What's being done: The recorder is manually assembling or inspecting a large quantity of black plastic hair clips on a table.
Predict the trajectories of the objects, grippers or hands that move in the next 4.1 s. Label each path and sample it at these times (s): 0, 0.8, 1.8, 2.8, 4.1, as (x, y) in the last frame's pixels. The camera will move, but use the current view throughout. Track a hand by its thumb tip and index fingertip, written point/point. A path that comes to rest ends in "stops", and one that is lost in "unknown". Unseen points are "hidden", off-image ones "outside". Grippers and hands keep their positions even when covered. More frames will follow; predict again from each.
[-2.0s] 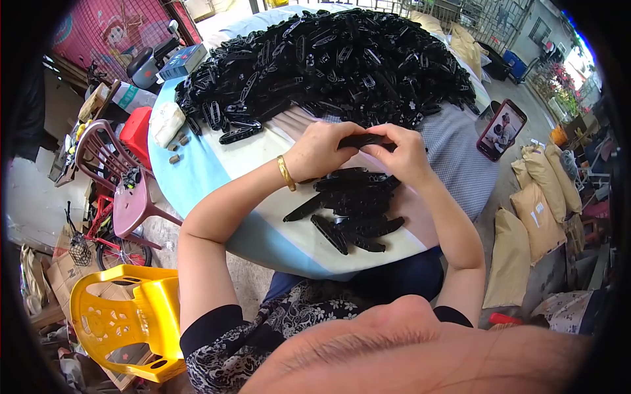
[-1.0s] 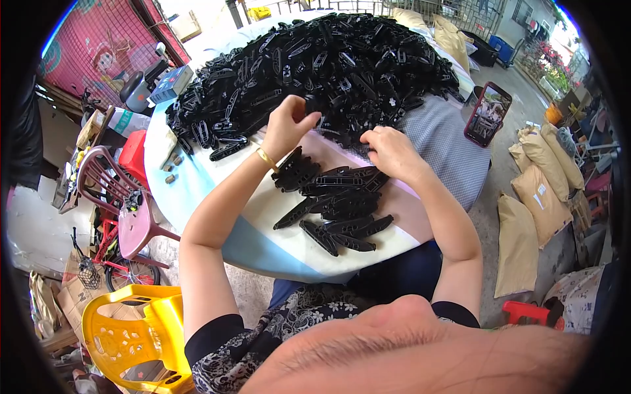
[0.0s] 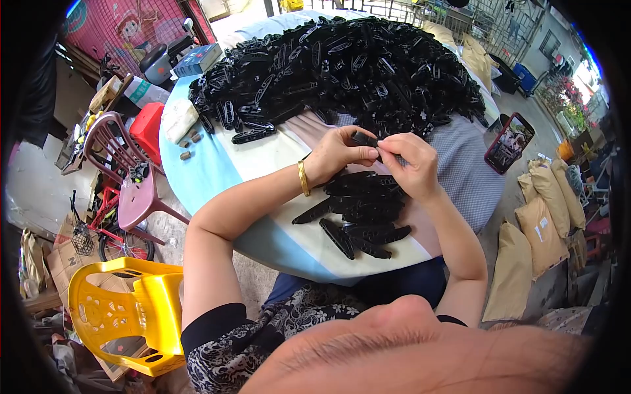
black plastic hair clip: (369, 144) (369, 142) (380, 161) (391, 187) hidden
black plastic hair clip: hidden hidden hidden (374, 109) (370, 135)
left hand: (374, 152)/(374, 141) (361, 130)/(373, 140) (370, 173)/(379, 156) (364, 110)/(372, 100) (372, 136)/(376, 124)
right hand: (384, 149)/(385, 144) (391, 141)/(390, 137) (400, 137)/(391, 133) (394, 138)/(393, 125) (385, 146)/(383, 139)

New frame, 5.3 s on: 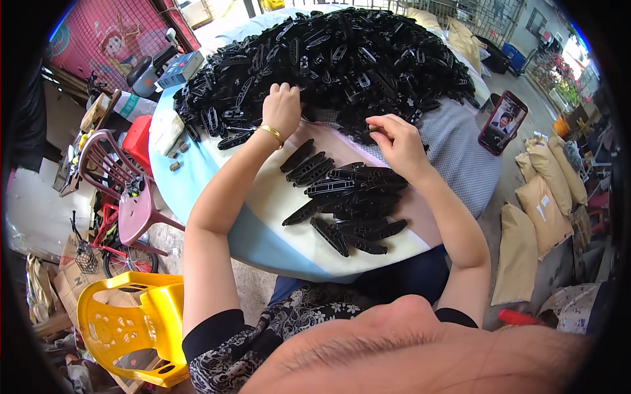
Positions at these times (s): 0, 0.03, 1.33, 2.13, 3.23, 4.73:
black plastic hair clip: hidden hidden (361, 135) (408, 223) stops
black plastic hair clip: hidden hidden hidden (318, 112) (354, 125) (363, 197)
left hand: (297, 104)/(293, 95) (298, 105)/(294, 95) (356, 144)/(362, 126) (308, 119)/(314, 110) (349, 122)/(358, 113) (334, 148)/(342, 135)
right hand: (375, 132)/(371, 124) (375, 133)/(372, 124) (367, 143)/(367, 127) (369, 151)/(369, 145) (374, 132)/(375, 127) (387, 143)/(383, 137)

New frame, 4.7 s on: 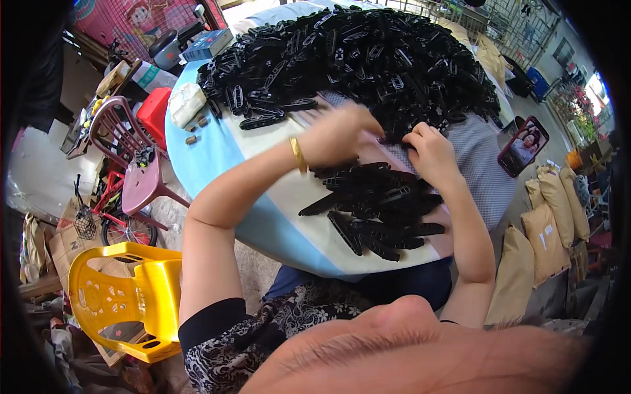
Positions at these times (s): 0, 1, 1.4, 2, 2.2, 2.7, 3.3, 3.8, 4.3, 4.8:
black plastic hair clip: hidden (380, 131) (390, 143) (375, 144) (374, 146) (389, 145) (389, 184) stops
black plastic hair clip: hidden hidden hidden hidden hidden hidden hidden (386, 112) (379, 133) (383, 144)
left hand: (360, 144)/(370, 133) (377, 134)/(384, 120) (387, 148)/(392, 132) (379, 126)/(386, 138) (381, 134)/(386, 146) (379, 155)/(388, 137) (391, 105)/(383, 94) (375, 114)/(376, 102) (378, 116)/(391, 121) (379, 146)/(382, 145)
right hand: (411, 147)/(408, 141) (405, 136)/(408, 121) (400, 137)/(401, 121) (396, 147)/(392, 130) (394, 151)/(389, 135) (392, 154)/(393, 131) (395, 147)/(402, 141) (408, 131)/(411, 128) (405, 140)/(404, 136) (399, 153)/(394, 147)

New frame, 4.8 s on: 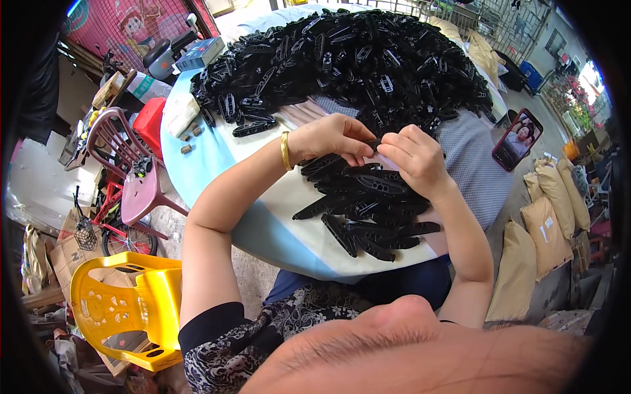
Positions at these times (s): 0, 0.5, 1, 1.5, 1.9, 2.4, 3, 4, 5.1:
black plastic hair clip: hidden hidden hidden (394, 82) (385, 125) (370, 121) (372, 141) (364, 116) (344, 173)
left hand: (369, 148)/(373, 146) (369, 153)/(378, 134) (393, 166)/(400, 150) (380, 87)/(386, 74) (374, 129)/(379, 115) (378, 127)/(378, 115) (368, 158)/(374, 135) (358, 101)/(361, 104) (359, 122)/(368, 111)
right hand: (389, 153)/(384, 147) (386, 144)/(383, 133) (389, 151)/(390, 144) (400, 131)/(395, 122) (395, 127)/(399, 122) (389, 135)/(391, 127) (434, 104)/(431, 98) (372, 123)/(375, 111) (387, 116)/(390, 111)

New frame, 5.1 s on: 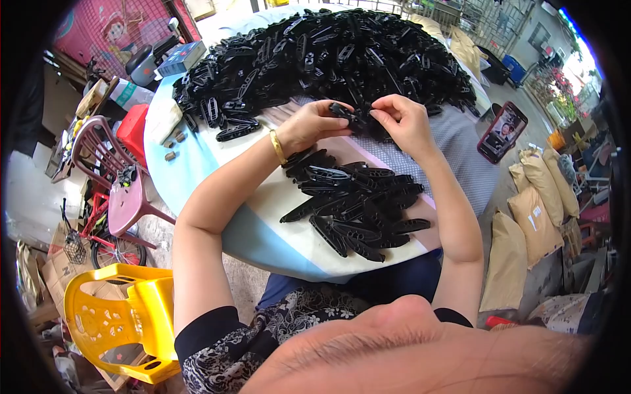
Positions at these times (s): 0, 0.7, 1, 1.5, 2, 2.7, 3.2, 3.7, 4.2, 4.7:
black plastic hair clip: (347, 115) (346, 114) (346, 111) (345, 108) (375, 171) (374, 174) (374, 174) hidden hidden hidden
black plastic hair clip: hidden hidden hidden hidden hidden (356, 116) (353, 137) (352, 113) (344, 113) (350, 105)
black plastic hair clip: hidden hidden hidden hidden hidden (350, 143) (347, 164) (336, 160) stops
left hand: (343, 122)/(351, 111) (348, 115)/(353, 105) (349, 113)/(352, 105) (351, 120)/(352, 94) (370, 183)/(372, 160) (362, 114)/(359, 119) (360, 151)/(352, 153) (356, 125)/(358, 114) (348, 116)/(351, 106) (352, 118)/(343, 87)
right hand: (370, 115)/(373, 110) (362, 122)/(362, 117) (363, 118)/(364, 115) (355, 126)/(354, 120) (407, 121)/(418, 106) (392, 142)/(393, 127) (389, 133)/(386, 125) (369, 114)/(367, 111) (363, 126)/(361, 121) (372, 127)/(371, 114)

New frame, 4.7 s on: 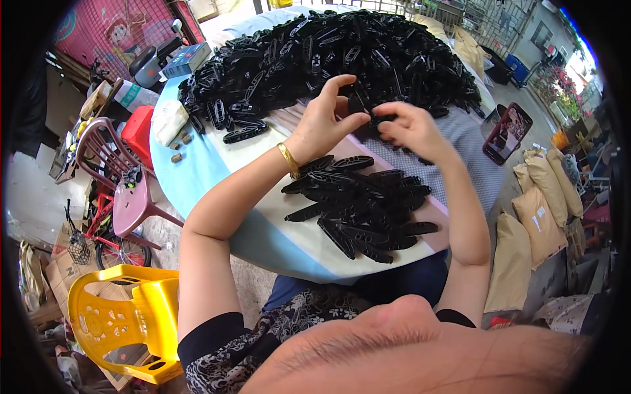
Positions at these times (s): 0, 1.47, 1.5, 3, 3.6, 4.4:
black plastic hair clip: hidden (357, 115) (358, 115) (386, 175) stops
black plastic hair clip: hidden hidden hidden hidden (352, 113) (362, 124)
left hand: (362, 120)/(353, 89) (357, 119)/(362, 110) (357, 120)/(363, 111) (365, 179)/(372, 173) (361, 115)/(364, 107) (360, 127)/(363, 114)
right hand: (382, 129)/(380, 115) (389, 96)/(385, 89) (386, 98)/(383, 92) (419, 125)/(420, 115) (401, 132)/(406, 122) (379, 115)/(387, 111)

